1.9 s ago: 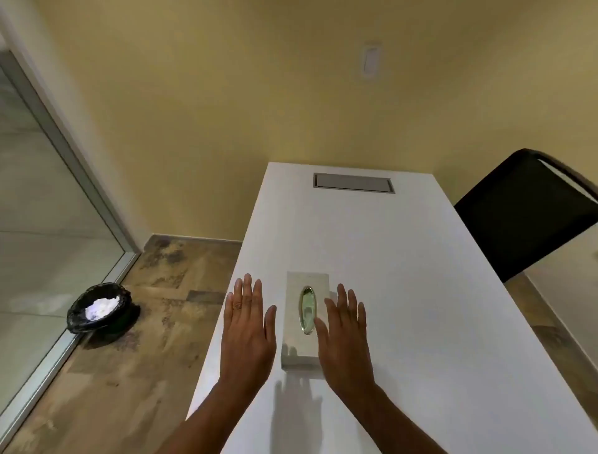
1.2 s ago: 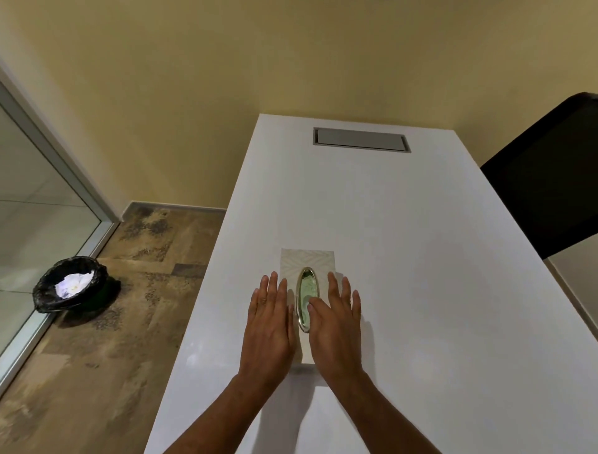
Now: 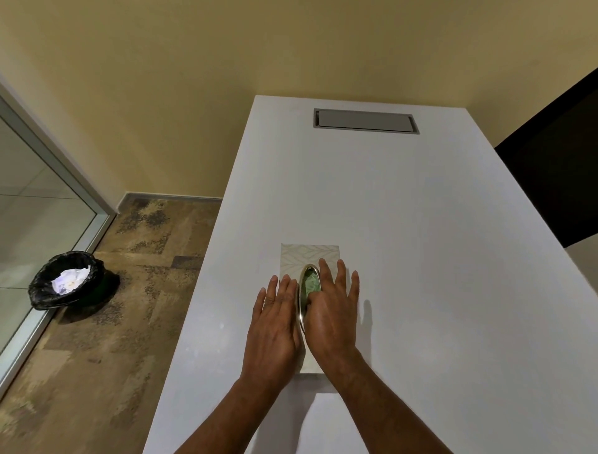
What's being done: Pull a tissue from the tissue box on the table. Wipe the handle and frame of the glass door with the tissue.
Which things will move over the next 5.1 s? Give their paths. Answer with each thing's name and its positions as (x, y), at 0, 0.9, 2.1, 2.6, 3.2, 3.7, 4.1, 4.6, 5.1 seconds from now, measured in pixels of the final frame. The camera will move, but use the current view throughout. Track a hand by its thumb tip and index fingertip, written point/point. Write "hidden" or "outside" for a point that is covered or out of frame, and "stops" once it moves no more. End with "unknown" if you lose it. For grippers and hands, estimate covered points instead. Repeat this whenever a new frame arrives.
white tissue: hidden (313, 304) (320, 287) (275, 265) hidden hidden hidden hidden hidden
left hand: (301, 311)/(295, 279) (299, 312)/(296, 284) (293, 310)/(281, 275) (185, 291)/(171, 231) unknown
right hand: (299, 294)/(311, 265) (317, 296)/(319, 293) (337, 273)/(344, 274) (268, 272)/(285, 242) unknown

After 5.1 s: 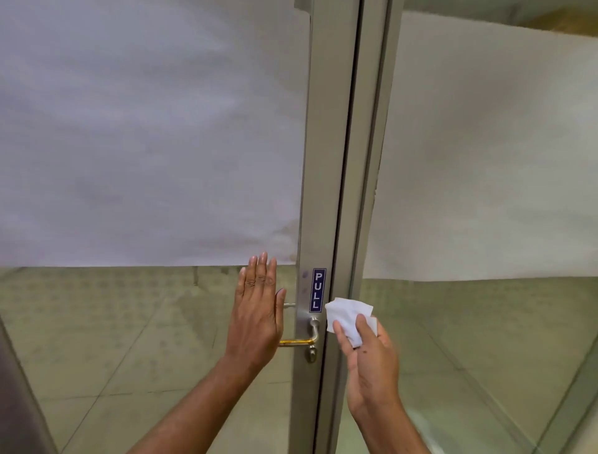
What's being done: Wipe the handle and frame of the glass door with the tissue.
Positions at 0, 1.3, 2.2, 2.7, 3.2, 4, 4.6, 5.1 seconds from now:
white tissue: (349, 320) (316, 269) (305, 306) (308, 306) (307, 298) (309, 275) (308, 284) (305, 293)
left hand: (279, 290)/(269, 258) (287, 257)/(279, 235) stops
right hand: (357, 317)/(356, 309) (316, 284)/(313, 261) (314, 338)/(299, 301) (304, 317)/(306, 295) (311, 316)/(301, 294) (312, 288)/(303, 273) (312, 296)/(302, 285) (310, 303)/(299, 292)

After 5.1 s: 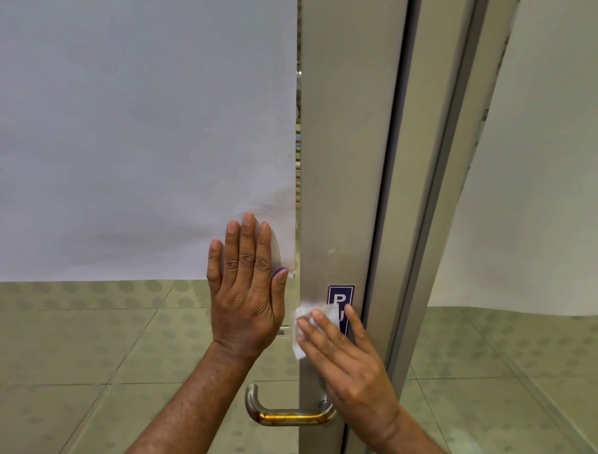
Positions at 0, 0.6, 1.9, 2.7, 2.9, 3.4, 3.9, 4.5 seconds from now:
white tissue: (314, 328) (316, 309) (313, 313) (313, 281) (314, 267) (317, 283) (316, 275) (316, 344)
right hand: (323, 348)/(303, 324) (330, 326)/(308, 302) (322, 331)/(301, 306) (322, 299)/(309, 276) (320, 288)/(312, 267) (326, 299)/(311, 281) (327, 294)/(312, 276) (321, 359)/(310, 345)

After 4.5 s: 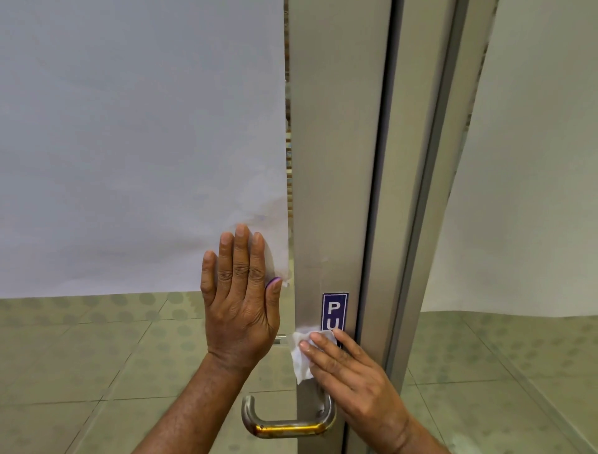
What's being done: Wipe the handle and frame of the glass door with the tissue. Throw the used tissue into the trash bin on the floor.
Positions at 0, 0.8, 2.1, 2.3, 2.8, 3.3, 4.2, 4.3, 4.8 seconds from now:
white tissue: (312, 353) (317, 374) (248, 410) (251, 410) (248, 417) (290, 420) (312, 451) (318, 453) outside
left hand: (271, 273)/(250, 232) (270, 272)/(251, 232) (257, 286)/(249, 238) (255, 288)/(248, 240) (256, 288)/(248, 240) (256, 288)/(247, 238) (259, 308)/(256, 252) (267, 348)/(268, 297) outside
right hand: (318, 368)/(307, 354) (334, 383)/(316, 371) outside/(238, 423) (227, 443)/(233, 427) (237, 431)/(239, 412) (318, 447)/(287, 411) outside/(307, 433) outside/(317, 425) outside

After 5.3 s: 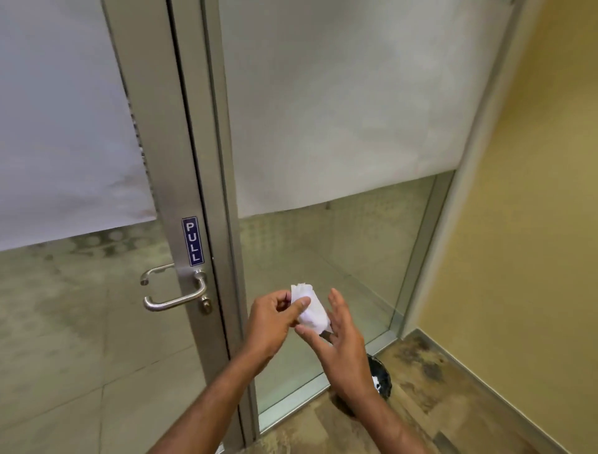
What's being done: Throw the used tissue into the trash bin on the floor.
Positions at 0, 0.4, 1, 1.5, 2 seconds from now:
white tissue: (310, 309) (386, 317) (413, 333) (404, 343) (388, 357)
left hand: (304, 301)/(307, 306) (378, 309)/(382, 318) (407, 331)/(398, 333) (388, 341)/(392, 344) (370, 358)/(375, 356)
right hand: (299, 326)/(331, 287) (394, 321)/(398, 307) (424, 336)/(425, 330) (416, 345)/(416, 340) (397, 359)/(397, 354)

